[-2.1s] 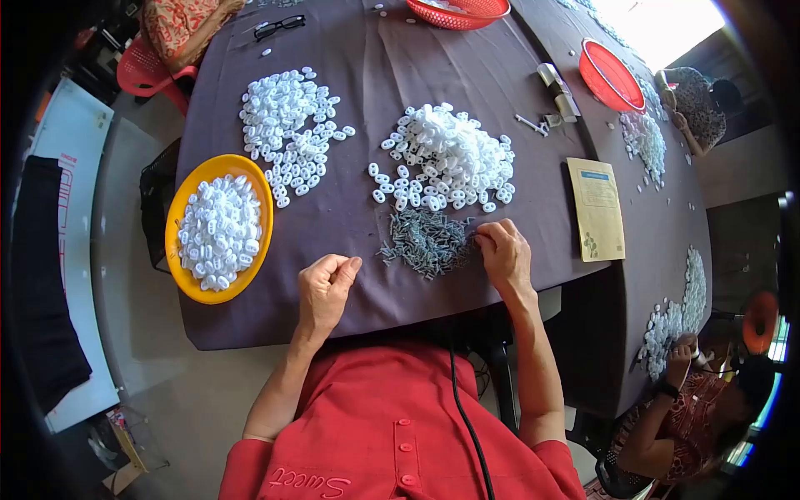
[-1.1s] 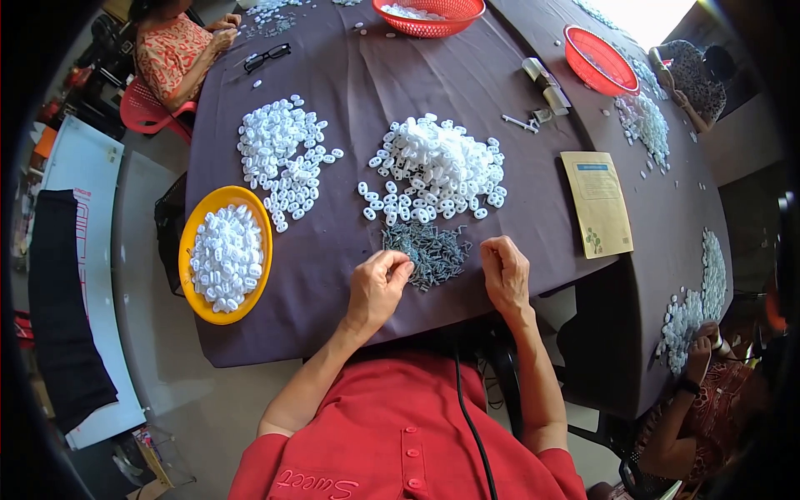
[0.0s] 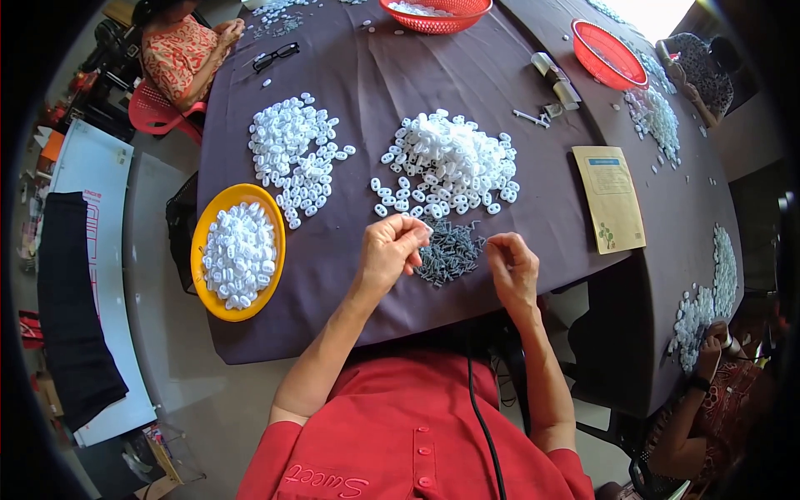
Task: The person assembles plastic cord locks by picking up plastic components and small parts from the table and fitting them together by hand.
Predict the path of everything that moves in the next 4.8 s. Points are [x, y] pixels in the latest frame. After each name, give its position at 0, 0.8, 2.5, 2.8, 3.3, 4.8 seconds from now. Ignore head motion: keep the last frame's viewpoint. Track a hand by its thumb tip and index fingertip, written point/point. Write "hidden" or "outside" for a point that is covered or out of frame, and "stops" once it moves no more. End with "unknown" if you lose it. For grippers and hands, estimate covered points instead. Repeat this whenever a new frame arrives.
small grey metal spring clip: [484, 240] [446, 260] [441, 280] [443, 279] [430, 272] hidden
white plastic cord lock insert: [429, 230] [439, 261] [437, 286] [436, 288] hidden hidden
left hand: [423, 228]/[426, 231] [440, 268]/[440, 264] [433, 279]/[433, 286] [432, 281]/[433, 286] [425, 271]/[427, 277] unknown
right hand: [493, 246]/[495, 244] [452, 261]/[452, 257] [448, 279]/[443, 274] [448, 281]/[442, 275] [438, 276]/[434, 262] [414, 213]/[411, 209]

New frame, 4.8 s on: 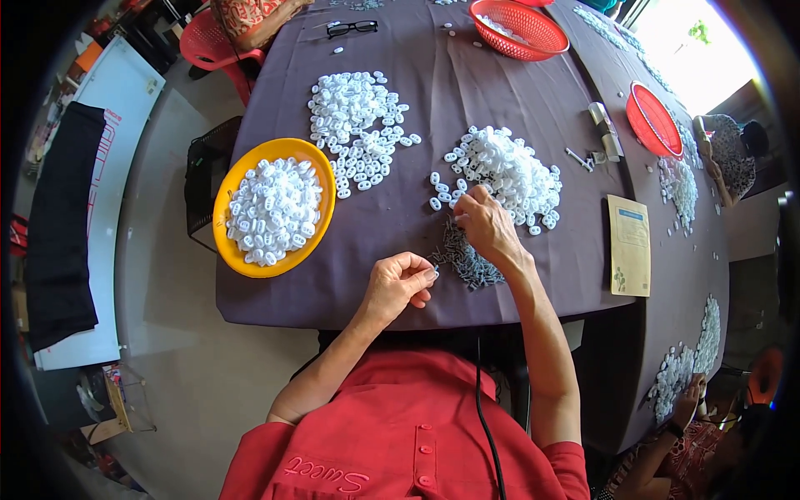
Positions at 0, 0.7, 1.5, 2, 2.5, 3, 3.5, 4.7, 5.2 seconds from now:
white oval cord lock housing: hidden [477, 267] [469, 274] [465, 275] stops
right hand: [465, 215]/[463, 210] [478, 273]/[474, 264] [473, 277]/[469, 264] [471, 278]/[465, 265] [470, 279]/[465, 265] [468, 280]/[467, 269] [466, 281]/[465, 271] [454, 279]/[460, 258] [452, 281]/[458, 261]

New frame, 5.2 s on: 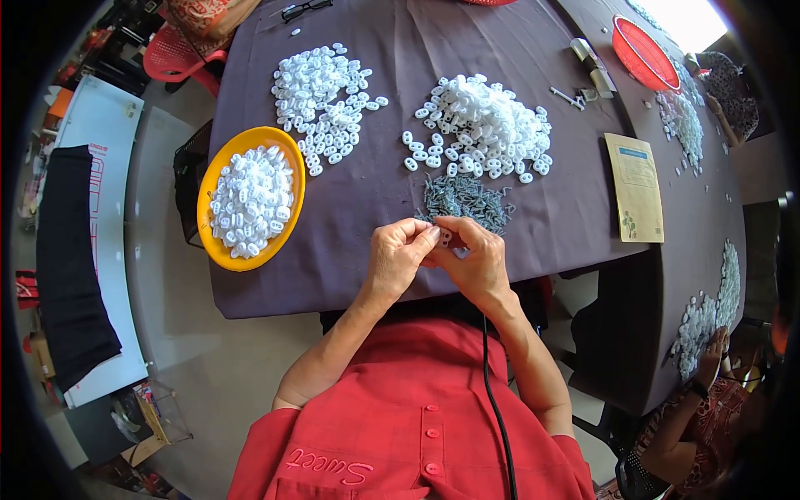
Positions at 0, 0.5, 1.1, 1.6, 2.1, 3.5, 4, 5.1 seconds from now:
white oval cord lock housing: [445, 236] [443, 240] [443, 244] [439, 244] [436, 240] [441, 244] [438, 240] [428, 230]

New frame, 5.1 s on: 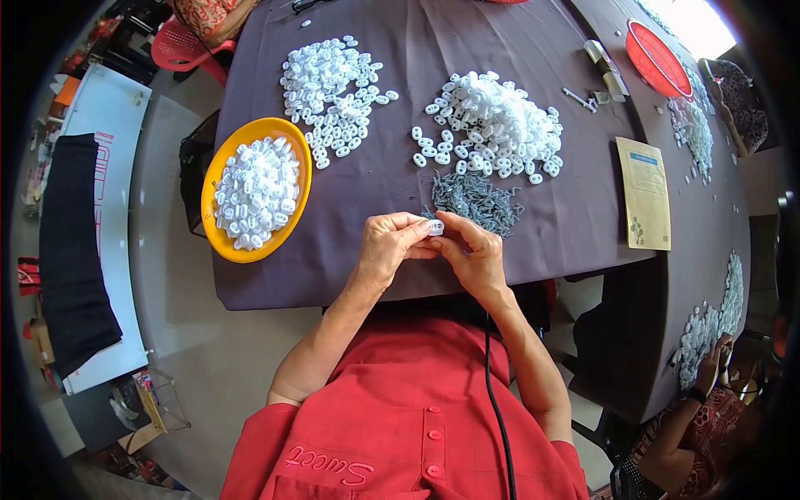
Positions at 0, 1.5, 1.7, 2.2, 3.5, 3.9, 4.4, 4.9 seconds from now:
left hand: [425, 221]/[434, 225] [320, 176]/[318, 198] [350, 189]/[344, 211] [402, 207]/[394, 224] [465, 144]/[462, 141] [446, 171]/[438, 171] [441, 212]/[442, 215] [442, 228]/[447, 226]
right hand: [439, 240]/[441, 212] [523, 190]/[523, 186] [520, 190]/[520, 188] [525, 193]/[530, 190] [539, 202]/[541, 203] [543, 201]/[544, 202] [461, 227]/[462, 224] [458, 231]/[462, 227]

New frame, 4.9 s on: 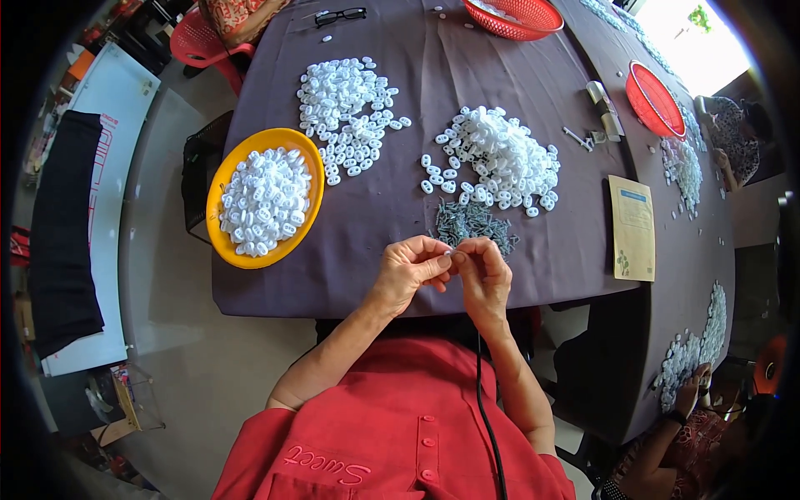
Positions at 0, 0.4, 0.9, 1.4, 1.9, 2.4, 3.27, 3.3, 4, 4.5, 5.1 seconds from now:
small grey metal spring clip: [455, 250] [454, 252] [454, 256] [454, 259] [456, 259] [454, 259] [447, 257] [447, 258] [439, 245] [434, 237] [412, 229]
white plastic cord lock insert: [450, 252] [449, 255] [448, 255] [449, 262] [450, 263] [451, 263] hidden hidden hidden [432, 243] [409, 237]
left hand: [446, 253]/[450, 251] [447, 251]/[450, 252] [447, 254]/[449, 254] [448, 258]/[449, 258] [448, 259]/[449, 260] [448, 259]/[451, 260] [444, 255]/[446, 259] [444, 255]/[446, 259] [437, 248]/[440, 252] [426, 236]/[430, 238] [404, 232]/[408, 233]
right hand: [459, 256]/[463, 253] [459, 257]/[461, 257] [459, 260]/[460, 256] [462, 262]/[462, 257] [463, 265]/[462, 257] [461, 266]/[463, 258] [456, 261]/[458, 254] [456, 261]/[458, 254] [449, 252]/[448, 245] [443, 242]/[440, 233] [437, 202]/[436, 198]

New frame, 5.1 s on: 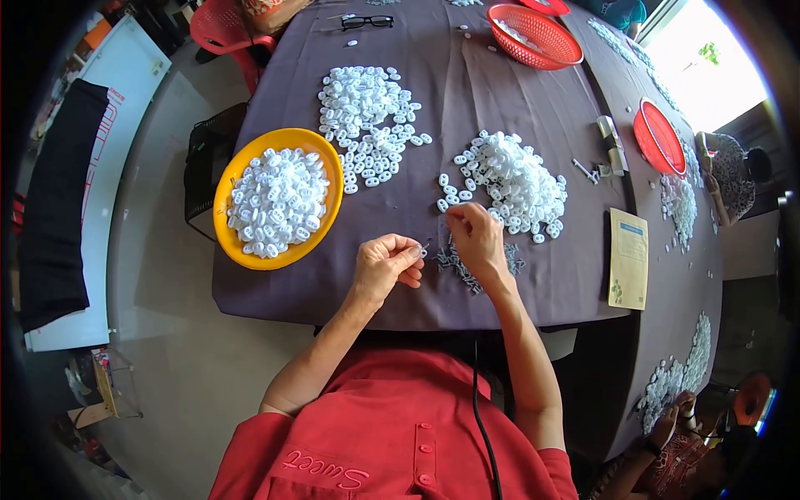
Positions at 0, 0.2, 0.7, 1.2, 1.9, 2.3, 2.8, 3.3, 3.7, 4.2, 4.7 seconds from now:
small grey metal spring clip: [426, 245] [423, 247] [429, 246] [447, 254] hidden hidden hidden hidden hidden hidden hidden
white plastic cord lock insert: [422, 252] [419, 254] [425, 254] [443, 258] hidden hidden hidden hidden hidden hidden hidden
white oval cord lock housing: hidden hidden [438, 213] [458, 246] [450, 244] [448, 243] [451, 244] [450, 252] [451, 257] stops
left hand: [418, 247]/[421, 248] [413, 248]/[416, 248] [420, 248]/[423, 249] [441, 249]/[442, 252] [443, 244]/[448, 249] [443, 242]/[447, 247] [446, 244]/[448, 247] [444, 247]/[447, 251] [444, 247]/[448, 254] stops
right hand: [452, 221]/[451, 216] [444, 208]/[449, 204] [444, 216]/[444, 209] [462, 249]/[460, 239] [457, 249]/[456, 238] [456, 250]/[454, 239] [450, 257]/[454, 236] [445, 259]/[452, 240] [443, 267]/[451, 246] [449, 269]/[453, 248] [450, 269]/[452, 251]

